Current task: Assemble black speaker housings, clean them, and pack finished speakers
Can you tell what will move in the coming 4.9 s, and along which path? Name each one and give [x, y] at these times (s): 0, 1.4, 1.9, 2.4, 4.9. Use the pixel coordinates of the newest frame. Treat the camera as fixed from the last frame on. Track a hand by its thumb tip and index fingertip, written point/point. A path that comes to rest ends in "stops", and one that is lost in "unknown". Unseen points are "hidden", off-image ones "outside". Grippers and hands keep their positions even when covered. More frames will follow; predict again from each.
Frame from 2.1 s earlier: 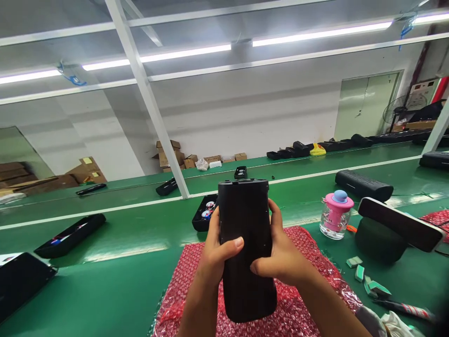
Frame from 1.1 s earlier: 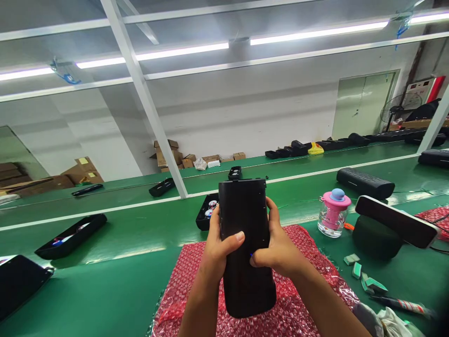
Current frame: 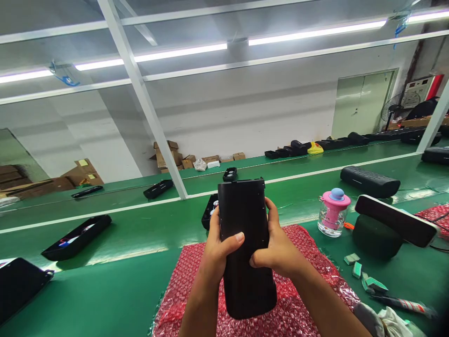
assembled black speaker: [246, 248] [246, 244] [204, 215] [201, 200] hidden
left hand: [244, 232]/[228, 204] [241, 234]/[230, 203] [187, 202]/[199, 204] [198, 194]/[190, 194] unknown
right hand: [252, 259]/[259, 199] [253, 257]/[259, 198] [265, 210]/[264, 201] [294, 197]/[293, 193] outside

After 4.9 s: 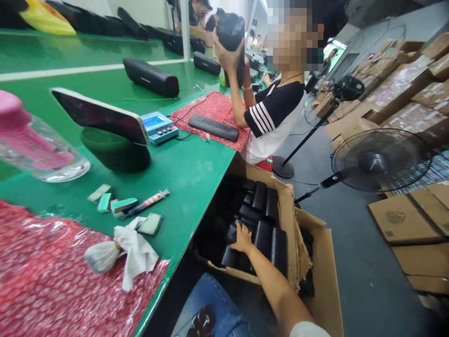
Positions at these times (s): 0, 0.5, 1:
right hand: [233, 235]/[236, 226] [234, 229]/[256, 210] outside

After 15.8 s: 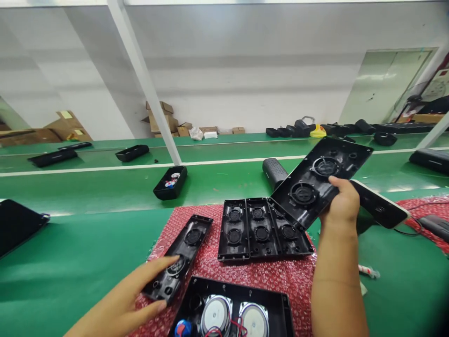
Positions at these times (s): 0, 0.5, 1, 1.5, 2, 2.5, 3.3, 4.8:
open speaker housing with drivers: [233, 315] [233, 315] [233, 315] [233, 315] [233, 315] [233, 315] [233, 315] [246, 301]
black speaker cover shell: [234, 229] [234, 229] [234, 229] [234, 232] [252, 207] [235, 220] [236, 233] [236, 233]
black speaker cover shell: [180, 257] [187, 235] [178, 232] [177, 230] [178, 236] stops
black speaker cover shell: [321, 181] [206, 205] [203, 238] [207, 234] stops
left hand: [159, 301]/[176, 261] [170, 268]/[177, 248] [162, 261]/[165, 259] [183, 266]/[190, 245] [188, 263]/[192, 254] [189, 262]/[192, 255] [191, 265]/[193, 255] outside/[238, 266]
right hand: [329, 177]/[330, 170] [204, 203]/[205, 210] [198, 226]/[197, 220] [225, 200]/[227, 196] [265, 184]/[262, 179] [243, 241]/[244, 234] [257, 265]/[250, 244] unknown

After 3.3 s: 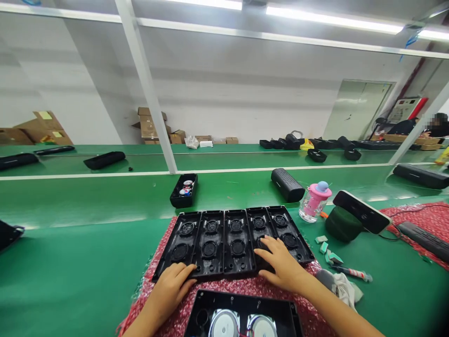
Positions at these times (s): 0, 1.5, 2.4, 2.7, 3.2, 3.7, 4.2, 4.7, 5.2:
open speaker housing with drivers: [243, 318] [255, 313] [246, 320] [247, 321] outside stops
black speaker cover shell: [289, 232] hidden [236, 299] [247, 288] [246, 318] outside [231, 323] [228, 323] [230, 320]
left hand: [194, 279]/[195, 268] outside/[245, 276] [214, 330]/[203, 292] outside/[213, 290] unknown

